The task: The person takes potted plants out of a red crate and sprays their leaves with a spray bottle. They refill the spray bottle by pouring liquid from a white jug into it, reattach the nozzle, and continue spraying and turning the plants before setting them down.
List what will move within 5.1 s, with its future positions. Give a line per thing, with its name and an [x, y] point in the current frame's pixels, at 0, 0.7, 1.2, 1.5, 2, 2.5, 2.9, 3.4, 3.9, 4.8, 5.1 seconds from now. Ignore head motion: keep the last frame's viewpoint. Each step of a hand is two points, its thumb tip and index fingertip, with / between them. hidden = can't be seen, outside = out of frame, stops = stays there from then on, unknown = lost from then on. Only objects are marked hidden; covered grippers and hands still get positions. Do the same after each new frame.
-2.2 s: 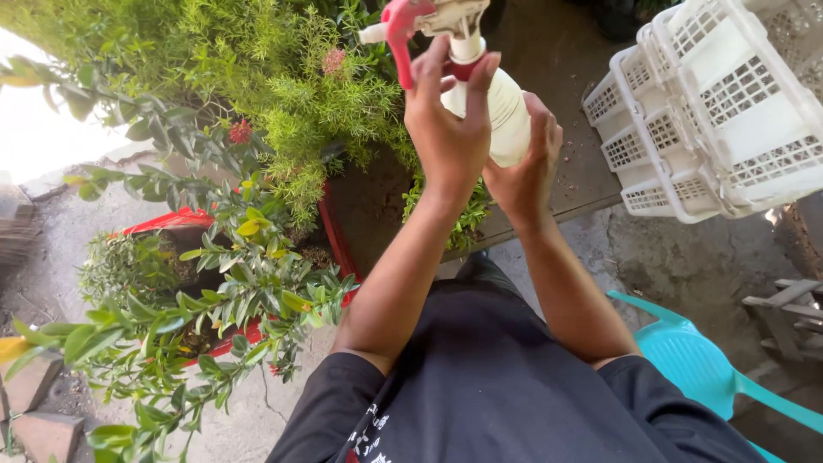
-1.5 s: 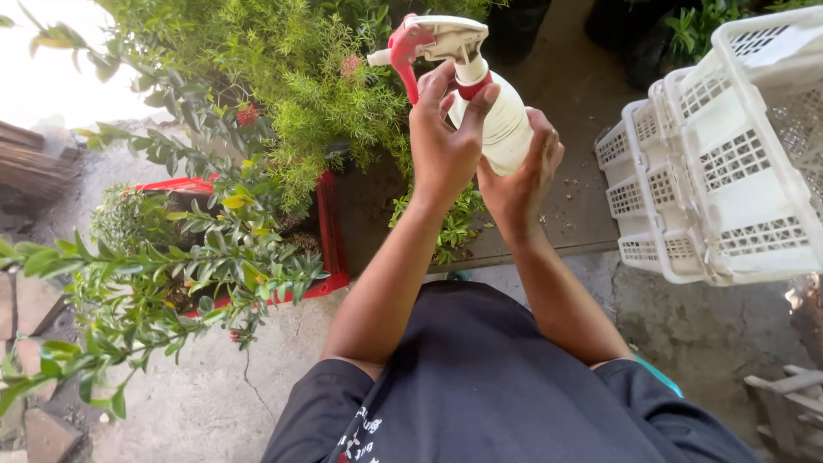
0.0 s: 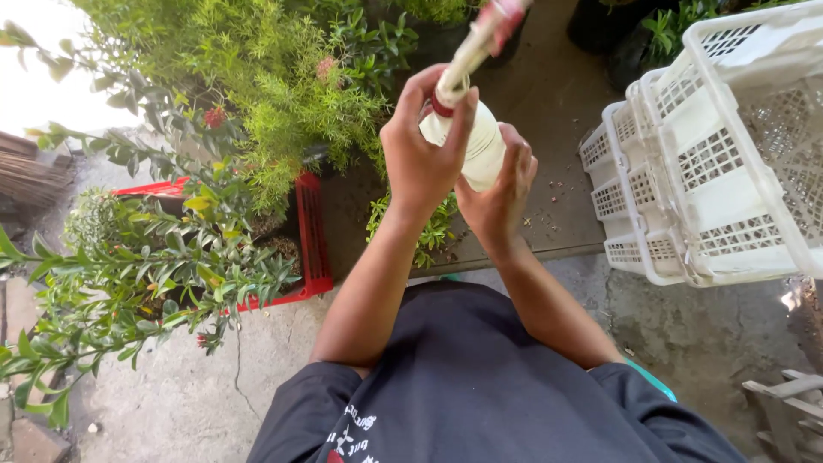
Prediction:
white plastic spray bottle: [471, 141] [470, 137] [473, 130] [474, 127] [476, 129] [480, 126] [499, 125] [502, 125] [487, 126] [464, 137] [458, 159]
red and white trigger spray nozzle: [478, 45] [406, 40] [380, 36] [391, 35] [412, 29] [407, 32] [445, 114] [475, 130] [444, 76] [414, 55] [431, 101]
left hand: [471, 94]/[447, 69] [425, 86]/[415, 61] [414, 72]/[411, 46] [425, 75]/[421, 48] [447, 76]/[439, 48] [445, 82]/[443, 56] [501, 166]/[495, 144] [490, 172]/[493, 140] [466, 145]/[465, 104] [446, 128]/[434, 89] [454, 115]/[443, 71]
right hand: [452, 168]/[499, 126] [444, 162]/[505, 123] [447, 158]/[506, 119] [450, 153]/[509, 114] [446, 153]/[508, 112] [447, 154]/[509, 117] [476, 202]/[542, 129] [467, 158]/[533, 133] [463, 153]/[520, 124] [444, 166]/[492, 116] [436, 181]/[474, 123]

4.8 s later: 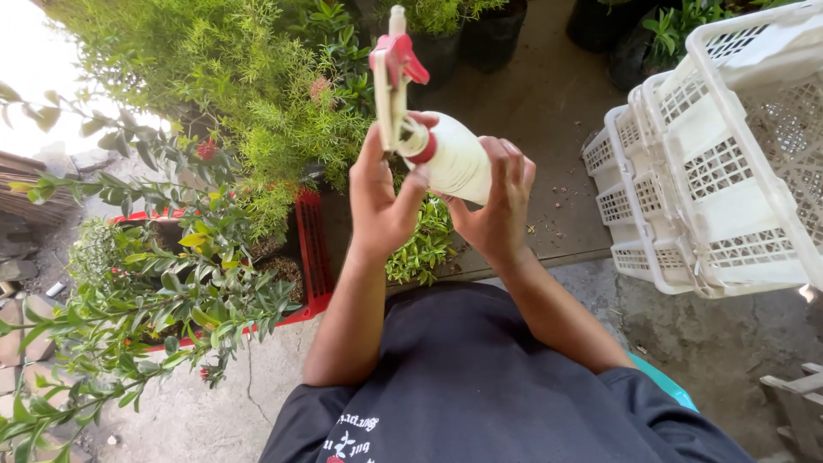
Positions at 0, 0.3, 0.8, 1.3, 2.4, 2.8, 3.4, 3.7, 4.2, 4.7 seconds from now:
white plastic spray bottle: [454, 159] [448, 183] [438, 186] [436, 170] [456, 243] [433, 248] [420, 225] [505, 216] [502, 305] [480, 320]
red and white trigger spray nozzle: [395, 87] [415, 132] [383, 137] [356, 140] [363, 126] [378, 96] [505, 130] [561, 142] [474, 259] [459, 264]
left hand: [432, 160]/[418, 121] [440, 146]/[426, 100] [408, 144]/[398, 133] [387, 139]/[364, 119] [445, 141]/[443, 160] [426, 116]/[414, 140] [495, 200]/[489, 157] [458, 231]/[450, 198] [302, 265]/[344, 239] [364, 234]/[389, 214]
right hand: [435, 188]/[482, 138] [428, 205]/[463, 147] [421, 222]/[449, 155] [427, 203]/[462, 147] [482, 248]/[438, 201] [464, 225]/[425, 222] [462, 170]/[501, 101] [525, 148]/[525, 127] [455, 271]/[459, 261] [437, 271]/[447, 264]

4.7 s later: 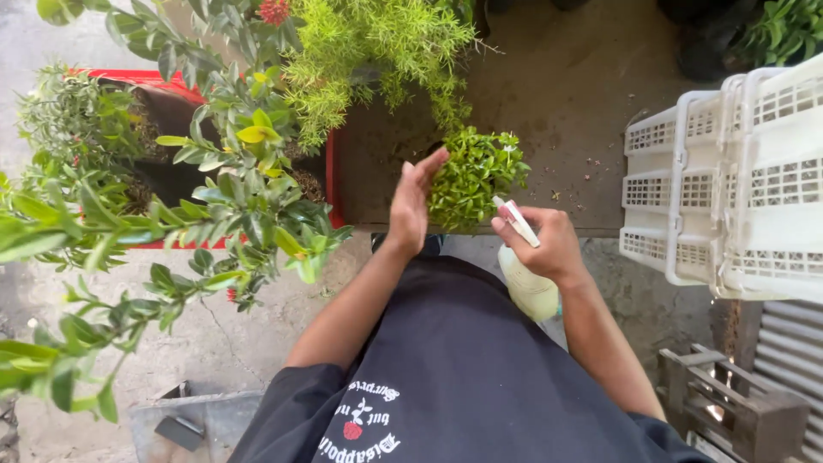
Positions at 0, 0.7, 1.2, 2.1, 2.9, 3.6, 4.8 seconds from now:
white plastic spray bottle: [530, 286] [524, 278] [532, 262] [540, 289] [523, 285] [525, 302] [521, 305]
red and white trigger spray nozzle: [518, 223] [520, 219] [536, 200] [538, 220] [527, 215] [517, 229] [511, 233]
left hand: [421, 169]/[444, 149] [404, 151]/[433, 145] [487, 191]/[494, 152] [487, 186]/[495, 162] [492, 189]/[479, 131] [465, 149]/[449, 113] [485, 166]/[489, 163]
right hand: [494, 226]/[501, 220] [494, 223]/[505, 214] [507, 205]/[519, 202] [516, 219]/[524, 218] [503, 215]/[516, 215] [494, 230]/[506, 226] [488, 240]/[502, 245]

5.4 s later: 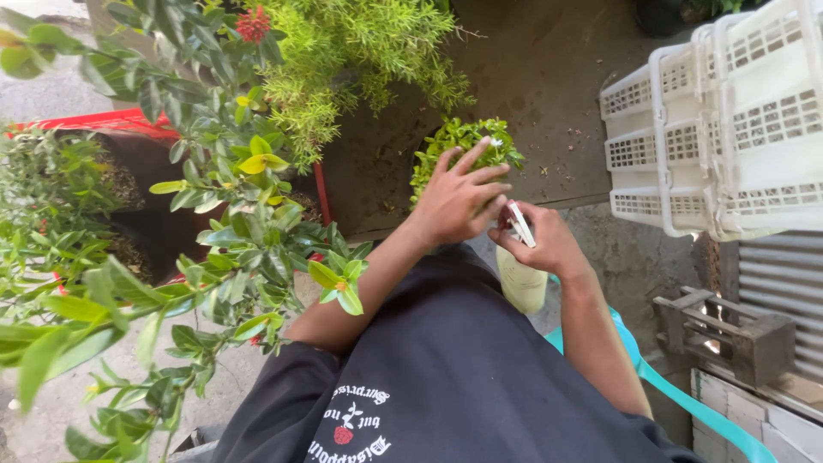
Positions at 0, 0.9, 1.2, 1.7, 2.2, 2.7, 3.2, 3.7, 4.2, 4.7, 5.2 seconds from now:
white plastic spray bottle: [522, 279] [519, 280] [520, 286] [517, 274] [519, 277] [514, 274] [528, 276] [532, 271] [530, 265] [521, 256] [556, 250]
red and white trigger spray nozzle: [519, 224] [492, 229] [491, 229] [508, 217] [504, 218] [496, 216] [508, 216] [513, 209] [510, 205] [518, 202] [518, 205]
left hand: [496, 199]/[502, 184] [483, 170]/[482, 153] [491, 175]/[499, 139] [436, 134]/[431, 130] [475, 173]/[466, 140] [468, 171]/[448, 121] [483, 159]/[472, 119] [476, 156]/[466, 120] [469, 157]/[456, 116] [469, 178]/[471, 129] [475, 166]/[455, 135]
right hand: [492, 233]/[502, 227] [471, 237]/[484, 228] [472, 238]/[480, 223] [487, 226]/[495, 221] [481, 226]/[492, 219] [476, 227]/[482, 215] [487, 223]/[493, 211] [491, 218]/[499, 209] [494, 217]/[498, 202] [499, 214]/[507, 204] [504, 219]/[504, 202]

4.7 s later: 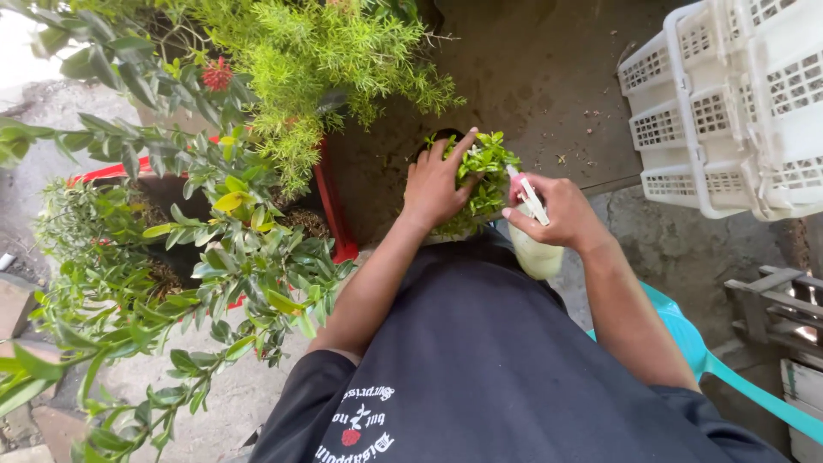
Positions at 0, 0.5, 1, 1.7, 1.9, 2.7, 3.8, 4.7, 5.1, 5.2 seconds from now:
white plastic spray bottle: [538, 252] [576, 242] [594, 233] [573, 236] [575, 240] [573, 245] [582, 238] [593, 253] [582, 252] [582, 251]
red and white trigger spray nozzle: [529, 197] [530, 199] [535, 196] [523, 196] [526, 198] [535, 203] [568, 192] [544, 202] [528, 204] [532, 207]
left hand: [479, 177]/[474, 127] [481, 164]/[457, 136] [460, 169]/[435, 148] [440, 148]/[433, 153] [427, 143]/[425, 143] [431, 170]/[419, 156] [436, 154]/[415, 137] [463, 175]/[452, 182] [452, 174]/[444, 162] [454, 168]/[446, 150]
right hand: [509, 211]/[518, 199] [516, 215]/[515, 197] [521, 213]/[516, 193] [506, 199]/[512, 195] [509, 206]/[516, 199] [517, 207]/[516, 198] [548, 195]/[551, 191] [526, 216]/[531, 203] [515, 218]/[520, 206] [516, 218]/[518, 207]

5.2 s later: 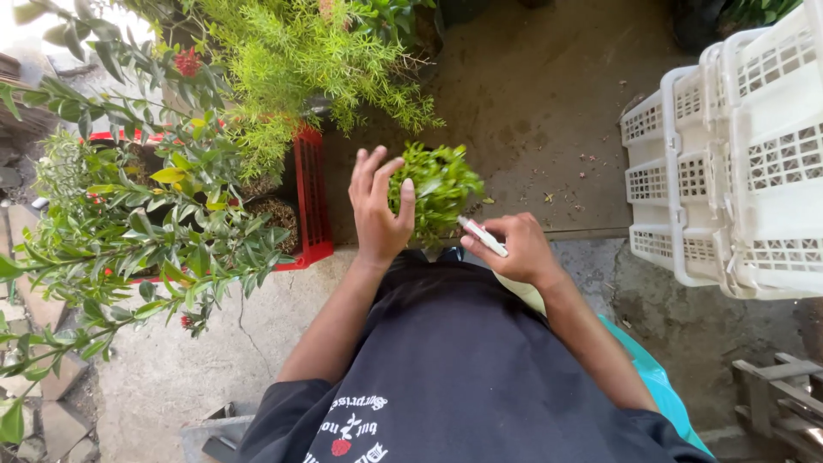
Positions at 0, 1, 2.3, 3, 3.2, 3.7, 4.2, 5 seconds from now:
white plastic spray bottle: [523, 291] [514, 290] [512, 278] [518, 279] [517, 279] [521, 279] [517, 278] [514, 280]
left hand: [408, 185]/[402, 167] [435, 177]/[411, 155] [456, 182]/[448, 139] [442, 173]/[432, 134] [453, 184]/[442, 139] [428, 161]/[413, 136] [416, 167]/[409, 165] [413, 170]/[408, 160]
right hand: [462, 244]/[472, 235] [452, 247]/[466, 238] [461, 237]/[469, 224] [462, 237]/[473, 226] [459, 237]/[472, 218] [458, 244]/[471, 223] stops

